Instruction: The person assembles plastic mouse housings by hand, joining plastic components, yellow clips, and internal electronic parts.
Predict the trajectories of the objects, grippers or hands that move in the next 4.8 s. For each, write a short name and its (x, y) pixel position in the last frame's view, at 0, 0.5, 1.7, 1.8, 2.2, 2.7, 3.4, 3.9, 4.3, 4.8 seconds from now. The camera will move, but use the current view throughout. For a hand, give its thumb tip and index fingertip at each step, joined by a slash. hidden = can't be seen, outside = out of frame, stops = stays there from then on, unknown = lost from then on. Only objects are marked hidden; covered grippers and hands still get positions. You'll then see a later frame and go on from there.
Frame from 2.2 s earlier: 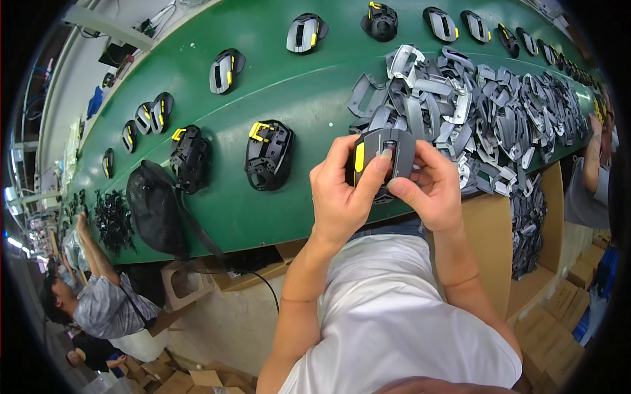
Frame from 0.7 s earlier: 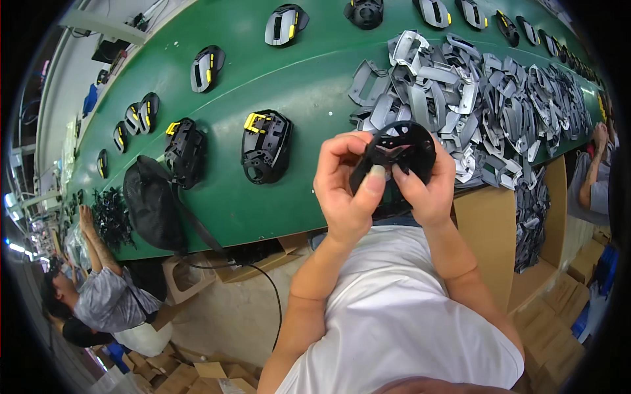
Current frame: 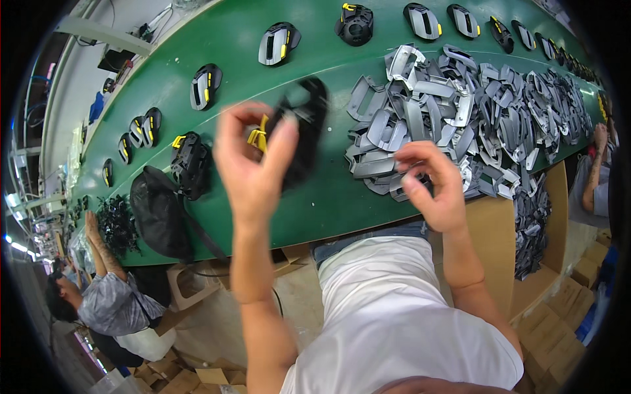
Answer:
black mouse housing with grey cover: (294, 133) (279, 38) (235, 68) stops
grey slotted plastic cover: hidden hidden (371, 163) (381, 170) (385, 188) (389, 202) (386, 202) (397, 197) stops
left hand: (289, 116)/(269, 105) (299, 44)/(278, 40) (352, 152)/(363, 152) (366, 156)/(372, 159) (381, 170)/(380, 188) (373, 179)/(380, 196) (374, 184)/(379, 187) (387, 178)/(390, 184) (386, 181)/(390, 186) (390, 170)/(394, 180)
right hand: (409, 182)/(407, 154) (426, 168)/(429, 150) (391, 166)/(385, 158) (391, 158)/(386, 155) (389, 175)/(390, 179) (412, 179)/(395, 192) (394, 186)/(394, 196) (409, 175)/(403, 194) (412, 179)/(405, 195) (413, 185)/(406, 197)

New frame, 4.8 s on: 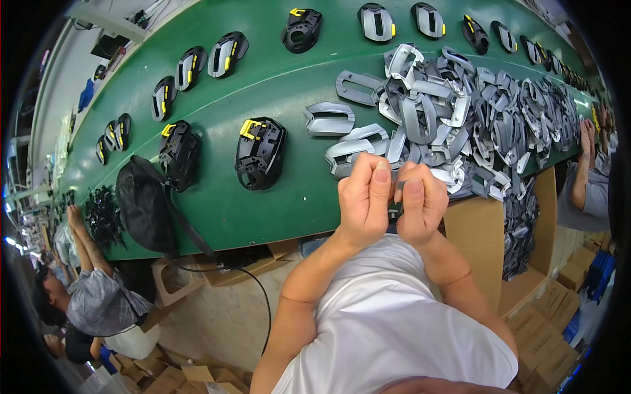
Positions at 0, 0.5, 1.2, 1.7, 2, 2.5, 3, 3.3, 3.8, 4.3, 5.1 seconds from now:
black mouse housing with yellow clip: (302, 31) (302, 31) (302, 31) (302, 31) (274, 25) (289, 24) (351, 161) (341, 162) (356, 175) (370, 186) (387, 173)
grey slotted plastic cover: (396, 192) (404, 190) (399, 184) (397, 169) (397, 162) (418, 145) (442, 131) (414, 152) (371, 171) (378, 181) hidden
left hand: (386, 167)/(389, 178) (397, 169)/(396, 175) (389, 158)/(391, 167) (383, 142)/(373, 135) (296, 27)/(277, 32) (312, 38)/(273, 17) (379, 143)/(367, 125) (352, 146)/(355, 136) (333, 162)/(351, 143) (374, 184)/(362, 168) (331, 169)/(347, 129)
right hand: (410, 182)/(401, 195) (419, 171)/(408, 190) (417, 156)/(404, 179) (404, 175)/(406, 148) (411, 170)/(417, 141) (430, 164)/(434, 142) (468, 135)/(462, 116) (426, 153)/(431, 123) (390, 171)/(389, 137) (391, 186)/(389, 153) (386, 206)/(386, 196)

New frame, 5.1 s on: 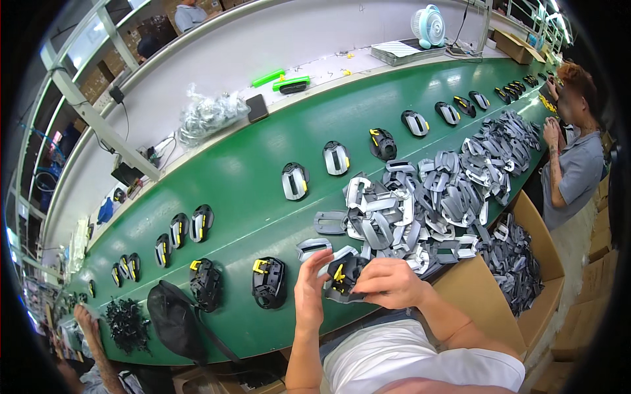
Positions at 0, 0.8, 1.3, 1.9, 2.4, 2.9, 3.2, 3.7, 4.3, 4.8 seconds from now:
black mouse housing with yellow clip: (345, 275) (346, 268) (346, 265) (352, 273) (350, 275) (349, 276) (350, 274) (355, 277) (332, 276) (350, 279)
left hand: (316, 282)/(325, 254) (344, 263)/(345, 261) (317, 258)/(338, 258) (333, 268)/(337, 272) (326, 269)/(337, 274) (321, 270)/(332, 268) (328, 267)/(336, 266) (334, 270)/(341, 263) (313, 263)/(317, 261) (335, 277)/(315, 269)
right hand: (365, 299)/(359, 291) (369, 278)/(360, 250) (367, 269)/(360, 263) (361, 276)/(357, 267) (360, 277)/(352, 269) (357, 279)/(348, 267) (359, 277)/(349, 263) (361, 279)/(353, 266) (348, 294)/(348, 273) (356, 281)/(355, 273)

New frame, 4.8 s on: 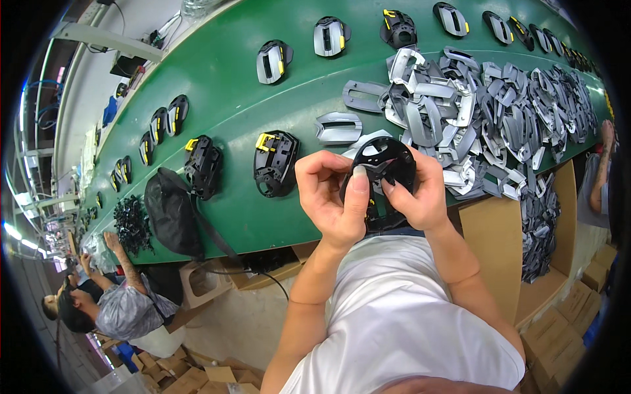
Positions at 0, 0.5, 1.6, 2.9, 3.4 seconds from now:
black mouse housing with yellow clip: (381, 182) (366, 185) (194, 66) (182, 109) (182, 109)
grey slotted plastic cover: hidden hidden (362, 172) (374, 154) (353, 150)
left hand: (361, 175)/(335, 159) (345, 171)/(327, 161) (213, 65)/(191, 61) (372, 164)/(377, 142) (343, 149)/(334, 130)
right hand: (387, 185)/(387, 172) (375, 186)/(379, 176) (399, 178)/(395, 165) (388, 185)/(381, 154) (380, 151)/(369, 136)

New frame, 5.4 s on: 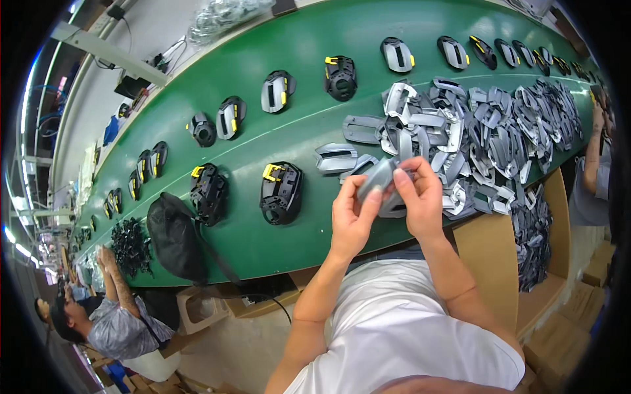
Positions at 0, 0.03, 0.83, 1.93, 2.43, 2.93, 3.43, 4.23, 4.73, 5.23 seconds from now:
grey slotted plastic cover: (380, 181) (379, 180) (383, 197) (389, 224) (385, 216) (388, 220) (382, 220) (381, 211) (373, 199) (368, 202)
left hand: (375, 185)/(375, 188) (378, 187)/(377, 186) (380, 192)/(381, 204) (383, 202)/(384, 216) (372, 192)/(380, 211) (381, 204)/(381, 210) (369, 203)/(378, 216) (372, 193)/(375, 206) (363, 186)/(358, 202) (353, 189)/(354, 187)
right hand: (397, 175)/(397, 172) (401, 171)/(403, 168) (387, 190)/(395, 205) (394, 211)/(401, 219) (399, 194)/(394, 210) (393, 200)/(396, 215) (390, 200)/(391, 214) (387, 197)/(386, 205) (374, 194)/(377, 189) (372, 190)/(372, 184)

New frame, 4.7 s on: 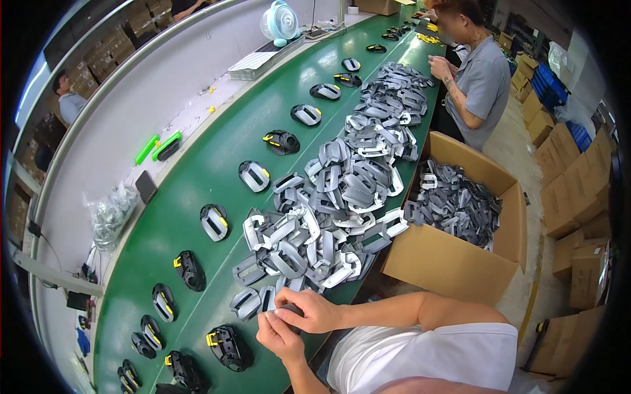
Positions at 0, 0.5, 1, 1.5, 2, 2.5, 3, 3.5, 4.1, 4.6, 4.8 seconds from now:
black mouse housing with yellow clip: (190, 270) (190, 270) (187, 272) (188, 269) (264, 319) (277, 323) (286, 329) (292, 326) (276, 330) (282, 328) (285, 328)
grey slotted plastic cover: (287, 315) (283, 321) (311, 316) (300, 322) (294, 322) (296, 330) (292, 327) (296, 320) hidden hidden hidden
left hand: (271, 313)/(280, 323) (265, 321)/(266, 318) (185, 261)/(165, 274) (201, 265)/(170, 265) (264, 320)/(260, 310) (267, 330)/(266, 313) (294, 332)/(281, 324) (298, 326)/(282, 318) (269, 331)/(270, 315) (264, 332)/(270, 321) (269, 333)/(272, 321)
right hand: (282, 314)/(283, 307) (276, 313)/(275, 308) (305, 311)/(307, 308) (308, 317)/(298, 307) (301, 313)/(289, 303) (295, 316)/(287, 304) (295, 321)/(286, 308) (307, 326)/(295, 309) (313, 336)/(290, 325) (301, 321)/(290, 308) (303, 322)/(292, 309)

